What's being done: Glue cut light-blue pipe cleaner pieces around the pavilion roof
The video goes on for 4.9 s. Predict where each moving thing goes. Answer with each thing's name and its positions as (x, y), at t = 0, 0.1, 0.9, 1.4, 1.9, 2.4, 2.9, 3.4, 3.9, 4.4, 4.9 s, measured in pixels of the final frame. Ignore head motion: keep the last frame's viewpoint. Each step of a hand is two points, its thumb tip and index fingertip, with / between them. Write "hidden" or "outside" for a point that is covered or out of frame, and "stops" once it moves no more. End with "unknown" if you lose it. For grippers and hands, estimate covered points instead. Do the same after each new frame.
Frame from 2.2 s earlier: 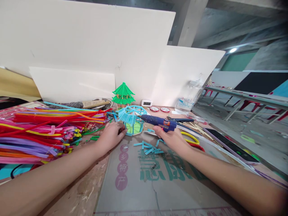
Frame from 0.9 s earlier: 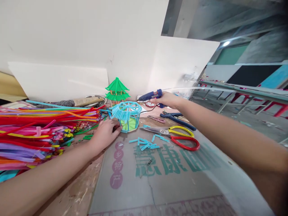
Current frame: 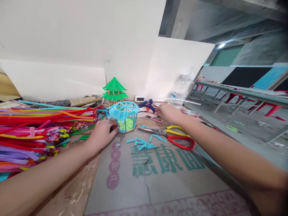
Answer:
short light-blue pipe cleaner piece: hidden hidden (136, 132) (133, 118) (132, 117) (131, 118) stops
right hand: (154, 114)/(156, 115) (151, 119)/(151, 120) (139, 134)/(137, 134) (136, 116)/(137, 118) (134, 116)/(136, 122) (136, 113)/(136, 120) (132, 117)/(134, 124) (130, 119)/(132, 125) (133, 116)/(133, 126) (129, 119)/(131, 127) (136, 120)/(137, 113)

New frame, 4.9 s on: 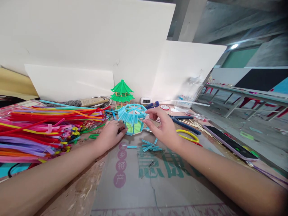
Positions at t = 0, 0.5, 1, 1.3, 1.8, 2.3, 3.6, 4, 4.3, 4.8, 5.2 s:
right hand: (143, 121)/(144, 115) (145, 117)/(137, 110) (141, 113)/(134, 114) (138, 113)/(137, 114) (149, 104)/(151, 110) (184, 103)/(186, 106) (139, 124)/(138, 116) (138, 124)/(137, 115) (137, 124)/(137, 114) (139, 117)/(139, 117) (137, 114)/(136, 113)

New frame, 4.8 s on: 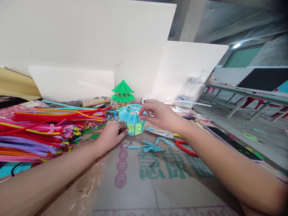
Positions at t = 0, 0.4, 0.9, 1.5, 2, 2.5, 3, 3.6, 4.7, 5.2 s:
left hand: (127, 130)/(125, 133) (127, 130)/(125, 133) (127, 130)/(124, 133) (127, 130)/(125, 133) (127, 129)/(125, 132) (124, 133)/(126, 133) (131, 135)/(130, 137) (131, 134)/(130, 136) (138, 133)/(135, 140) (141, 138)/(140, 145)
right hand: (140, 118)/(140, 117) (138, 114)/(137, 113) (138, 116)/(137, 118) (137, 115)/(136, 117) (156, 94)/(153, 95) (143, 96)/(140, 96) (146, 133)/(144, 136) (145, 139)/(144, 138) (143, 133)/(142, 133) (141, 135)/(138, 137)

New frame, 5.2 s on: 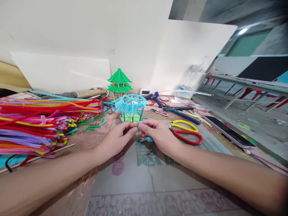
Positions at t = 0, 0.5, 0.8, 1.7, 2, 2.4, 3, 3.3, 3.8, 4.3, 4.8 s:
small pink craft knife: (160, 112) (160, 112) (160, 112) (160, 112) (160, 112) (160, 112) (160, 112) (160, 112) (157, 109) (154, 103) (151, 101)
left hand: (138, 128)/(137, 135) (140, 133)/(140, 134) (140, 133)/(137, 138) (138, 130)/(135, 138) (137, 125)/(135, 133) (139, 131)/(132, 139) (113, 102)/(112, 102) (122, 120)/(121, 117) (127, 122)/(125, 124) (126, 122)/(127, 117) (126, 122)/(127, 117)
right hand: (138, 125)/(136, 127) (138, 125)/(136, 127) (137, 127)/(136, 129) (136, 126)/(138, 130) (144, 120)/(147, 129) (144, 124)/(141, 121) (158, 110)/(155, 110) (163, 111)/(160, 106) (160, 109)/(156, 107) (159, 105)/(147, 101) (155, 109)/(149, 102)

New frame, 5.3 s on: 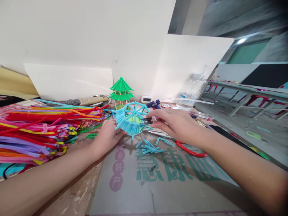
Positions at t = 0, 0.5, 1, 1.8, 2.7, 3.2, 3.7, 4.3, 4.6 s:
small pink craft knife: (148, 118) (148, 122) (151, 115) (152, 112) (182, 80) (162, 116) (161, 125) stops
left hand: (126, 131)/(128, 126) (126, 131)/(128, 127) (126, 131)/(127, 127) (124, 130)/(127, 129) (127, 130)/(127, 126) (126, 129)/(122, 134) (125, 128)/(121, 133) stops
right hand: (153, 123)/(148, 117) (152, 124)/(149, 121) (155, 117)/(151, 113) (157, 112)/(157, 115) (183, 85)/(175, 85) (165, 120)/(159, 115) (162, 115)/(163, 118) (159, 111)/(160, 104) (154, 109)/(156, 107)

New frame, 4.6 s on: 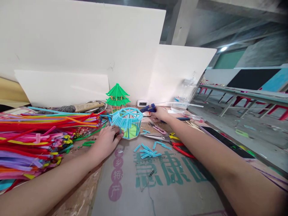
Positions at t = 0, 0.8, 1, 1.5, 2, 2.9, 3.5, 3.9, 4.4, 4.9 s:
dark blue hot glue gun: (149, 109) (166, 120) (162, 124) stops
right hand: (150, 113)/(152, 111) (157, 127)/(157, 130) (155, 129)/(153, 132) (154, 127)/(158, 134) (153, 126)/(148, 120) (153, 128)/(148, 125) (152, 129)/(150, 128) (154, 128)/(153, 136) (153, 127)/(155, 136) (153, 127)/(148, 120)

